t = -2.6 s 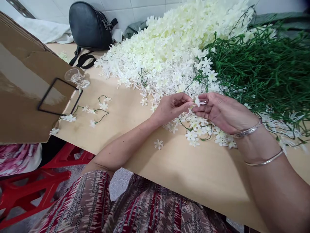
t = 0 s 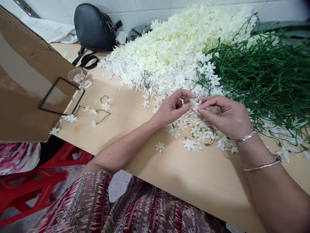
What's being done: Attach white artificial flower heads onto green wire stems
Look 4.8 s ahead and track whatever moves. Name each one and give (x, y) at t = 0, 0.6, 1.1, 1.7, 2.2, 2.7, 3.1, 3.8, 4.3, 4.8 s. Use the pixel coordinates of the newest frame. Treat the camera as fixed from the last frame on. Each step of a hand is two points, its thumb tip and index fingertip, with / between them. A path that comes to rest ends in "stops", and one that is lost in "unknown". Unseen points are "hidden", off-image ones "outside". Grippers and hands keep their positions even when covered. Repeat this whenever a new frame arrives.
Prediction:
green wire stem: (184, 104) (186, 104) (189, 106) (192, 106) (183, 116) (180, 114) (180, 116) (183, 116) (187, 112) (190, 106)
white flower head: (196, 106) (198, 104) (205, 102) (213, 103) (200, 105) (197, 105) (199, 104) (198, 105) (203, 104) (204, 104)
left hand: (195, 105)/(191, 100) (203, 106)/(195, 104) (198, 106)/(195, 101) (205, 106)/(200, 105) (202, 102)/(200, 104) (201, 101)/(195, 100) (203, 102)/(198, 105) (207, 104)/(194, 106) (198, 100)/(192, 104) (205, 105)/(194, 108)
right hand: (198, 111)/(199, 112) (197, 108)/(199, 101) (205, 101)/(210, 101) (209, 104)/(210, 103) (192, 107)/(204, 104) (193, 107)/(196, 102) (194, 106)/(204, 105) (196, 104)/(200, 104) (201, 101)/(207, 100) (199, 106)/(209, 101)

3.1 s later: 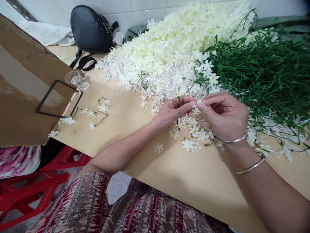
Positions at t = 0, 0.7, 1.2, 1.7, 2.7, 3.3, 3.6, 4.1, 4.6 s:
green wire stem: (178, 116) (181, 116) (185, 112) (188, 106) (189, 111) (187, 112) (184, 112) (181, 110) (180, 113)
white flower head: (197, 104) (196, 105) (201, 104) (202, 104) (196, 110) (193, 110) (196, 103) (193, 100) (193, 102)
left hand: (201, 102)/(196, 105) (205, 104)/(192, 106) (196, 99)/(191, 104) (203, 105)/(193, 107) (195, 108)/(189, 112) (192, 110)/(189, 114) (193, 102)/(190, 106) (194, 99)/(187, 103) (195, 101)/(188, 103)
right hand: (192, 106)/(202, 105) (194, 104)/(198, 104) (199, 101)/(206, 99) (197, 106)/(207, 101) (196, 111)/(198, 108) (193, 112)/(196, 111) (191, 109)/(201, 100) (194, 107)/(195, 96) (194, 108)/(192, 101)

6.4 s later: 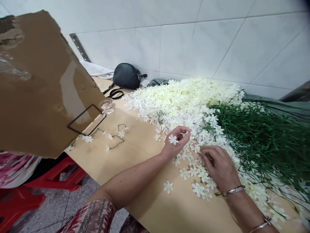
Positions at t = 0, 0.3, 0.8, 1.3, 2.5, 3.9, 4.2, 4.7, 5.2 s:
green wire stem: (180, 137) (183, 139) (181, 138) (190, 142) (189, 160) (186, 155) (190, 155) (201, 160) (204, 158)
white flower head: (173, 139) (173, 142) (172, 144) (182, 145) (187, 169) (167, 147) (174, 159) (201, 191) hidden
white flower head: hidden hidden hidden (225, 158) (206, 149) (199, 159) (191, 168) (209, 166) (213, 159)
left hand: (193, 133)/(190, 134) (195, 136)/(193, 135) (192, 134)/(190, 135) (203, 140)/(197, 138) (203, 152)/(205, 152) (173, 128)/(189, 131) (187, 144)/(196, 136) (203, 153)/(211, 145) (210, 156)/(208, 154)
right hand: (201, 153)/(200, 154) (201, 153)/(199, 154) (204, 152)/(201, 151) (211, 147)/(210, 144) (201, 151)/(204, 146) (196, 157)/(198, 157) (188, 166)/(191, 166) (210, 165)/(211, 167) (213, 160)/(213, 157)

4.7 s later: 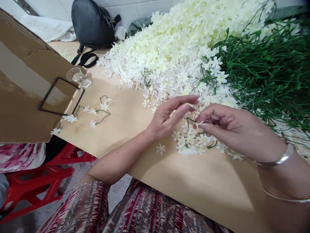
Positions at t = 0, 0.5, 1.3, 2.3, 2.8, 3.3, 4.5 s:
green wire stem: (189, 120) (194, 118) (192, 107) (192, 111) (191, 112) (189, 112) (122, 105)
white flower head: (186, 151) hidden hidden hidden hidden hidden (130, 115)
white flower head: (199, 125) (203, 116) (204, 112) (198, 112) (195, 113) (193, 111) hidden
left hand: (191, 112)/(202, 100) (199, 114)/(199, 113) (197, 104)/(189, 108) (199, 111)/(191, 113) (196, 113)/(190, 115) (197, 109)/(190, 114) (123, 78)/(139, 61)
right hand: (199, 123)/(200, 125) (204, 118)/(204, 115) (196, 116)/(203, 112) (190, 114)/(199, 112) (188, 115)/(196, 114) (189, 113)/(194, 112) (204, 103)/(202, 102)

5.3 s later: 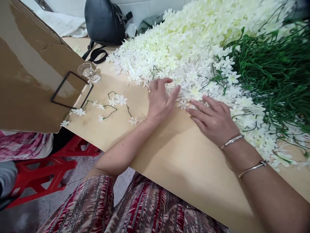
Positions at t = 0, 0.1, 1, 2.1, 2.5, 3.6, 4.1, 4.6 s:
left hand: (178, 86)/(172, 81) (190, 96)/(181, 82) (172, 66)/(170, 62) (202, 98)/(200, 99) (210, 105)/(205, 101) (196, 85)/(194, 84) (201, 87)/(195, 86) (209, 92)/(202, 96)
right hand: (191, 117)/(183, 114) (194, 114)/(187, 111) (229, 96)/(224, 95) (222, 101)/(226, 85) (221, 97)/(218, 90) (205, 105)/(195, 103) (205, 97)/(209, 99) (212, 95)/(216, 96)

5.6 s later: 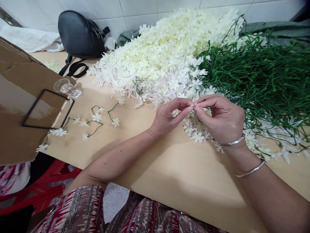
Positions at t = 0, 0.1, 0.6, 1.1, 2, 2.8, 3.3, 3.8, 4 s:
green wire stem: (196, 116) (196, 117) (197, 117) (195, 117) hidden (198, 119) (198, 119) (190, 118) (190, 118)
left hand: (196, 111)/(193, 108) (197, 112)/(192, 107) (197, 111)/(192, 108) (197, 104)/(194, 107) (199, 107)/(191, 106) (196, 107)/(193, 109) (194, 102)/(187, 107) (195, 102)/(190, 104) (197, 104)/(191, 106)
right hand: (193, 107)/(196, 111) (195, 106)/(195, 113) (198, 106)/(196, 107) (198, 106)/(194, 111) (191, 106)/(195, 106) (189, 109)/(196, 109) (190, 107)/(195, 104) (188, 107)/(191, 105) (186, 108)/(190, 107)

